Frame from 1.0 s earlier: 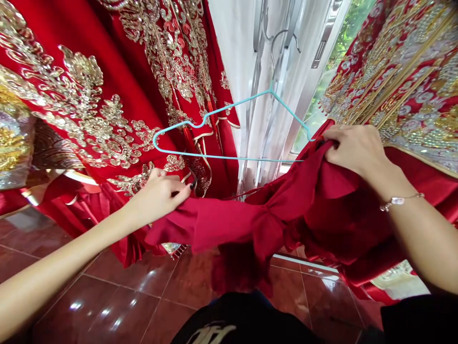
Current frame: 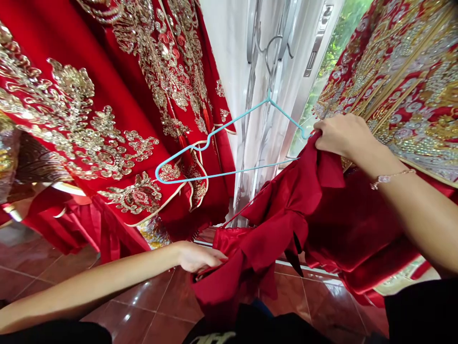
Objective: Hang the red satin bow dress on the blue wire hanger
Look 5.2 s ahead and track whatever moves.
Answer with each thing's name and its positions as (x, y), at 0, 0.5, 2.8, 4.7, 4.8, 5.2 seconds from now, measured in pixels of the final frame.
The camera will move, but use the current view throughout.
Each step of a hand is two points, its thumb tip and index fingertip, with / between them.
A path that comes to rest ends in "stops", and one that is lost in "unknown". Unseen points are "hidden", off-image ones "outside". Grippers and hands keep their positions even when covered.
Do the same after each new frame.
red satin bow dress: (272, 234) (259, 258) hidden (224, 253) (224, 250) (236, 244)
blue wire hanger: (250, 141) (258, 140) (260, 139) (262, 141) stops
left hand: (225, 278)/(224, 278) (201, 232)/(204, 238) unknown
right hand: (321, 139)/(322, 136) (328, 231)/(324, 226) (310, 160)/(309, 123) (312, 143)/(329, 157) (312, 143)/(328, 157) (313, 147)/(324, 157)

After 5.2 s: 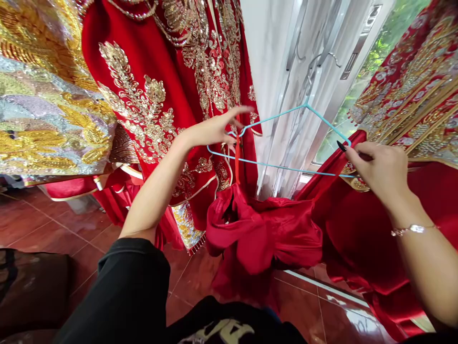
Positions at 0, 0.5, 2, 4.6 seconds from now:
red satin bow dress: (259, 234) (267, 238) (270, 238) (279, 217)
left hand: (237, 132)/(244, 105) (238, 233)/(232, 235) (213, 203)/(203, 198) (216, 144)/(219, 150)

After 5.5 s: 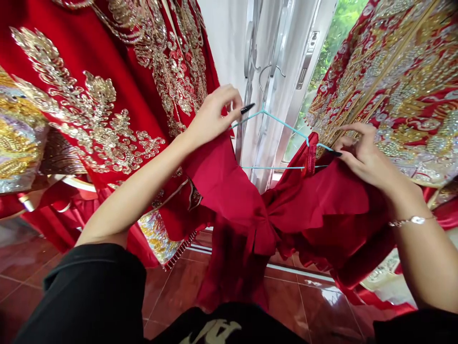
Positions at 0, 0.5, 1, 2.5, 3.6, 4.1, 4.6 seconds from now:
red satin bow dress: (263, 218) (268, 219) (256, 220) (247, 214) (253, 217) (255, 218) (257, 212)
left hand: (247, 115)/(242, 118) (302, 151)/(317, 135) (283, 167)/(301, 156) (202, 154)/(210, 161) unknown
right hand: (336, 150)/(340, 130) (342, 140)/(352, 116) unknown

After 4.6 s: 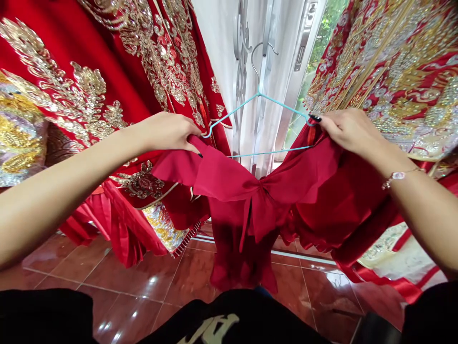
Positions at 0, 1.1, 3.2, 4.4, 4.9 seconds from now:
red satin bow dress: (255, 199) (262, 256) (252, 231) (235, 219) (243, 215)
left hand: (204, 147)/(193, 139) (232, 274)/(226, 275) (193, 234)/(187, 227) (189, 129)/(169, 98) (180, 146)/(195, 133)
right hand: (315, 119)/(324, 134) (318, 186)/(310, 198) unknown

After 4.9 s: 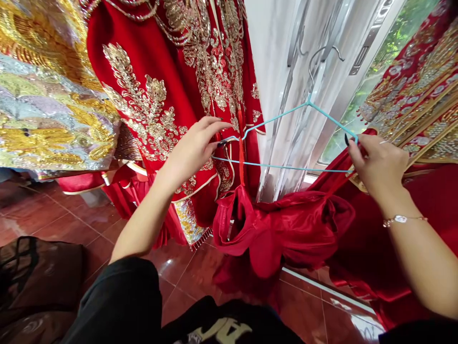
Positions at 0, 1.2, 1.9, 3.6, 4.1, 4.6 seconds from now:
red satin bow dress: (272, 234) (256, 234) (261, 222) (278, 220) (277, 223) (280, 210)
left hand: (219, 151)/(234, 140) (205, 153)/(198, 155) (248, 118)/(233, 128) (222, 175)/(232, 168) (226, 166)/(215, 175) (243, 116)/(223, 129)
right hand: (349, 143)/(352, 151) (347, 150)/(350, 160) (340, 218)/(326, 215) (348, 174)/(419, 124) (378, 198)/(369, 192) (393, 158)/(413, 136)

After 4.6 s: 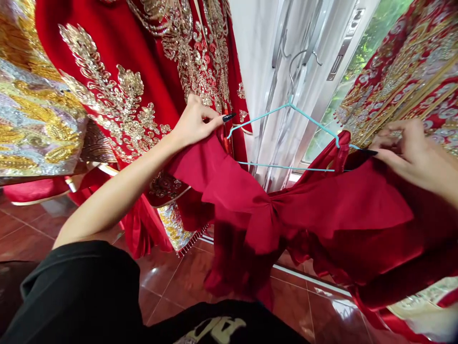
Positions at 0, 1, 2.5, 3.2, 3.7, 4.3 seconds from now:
red satin bow dress: (268, 210) (272, 210) (277, 222) (272, 224) stops
left hand: (229, 116)/(209, 130) (243, 112)/(231, 129) (332, 171)/(343, 152) (268, 174)/(281, 152) (216, 205)/(219, 194) (266, 147)/(274, 111)
right hand: (366, 157)/(380, 137) (363, 147)/(357, 146) (340, 125)/(335, 104) (405, 137)/(432, 93) (340, 200)/(367, 185) (320, 159)/(335, 127)

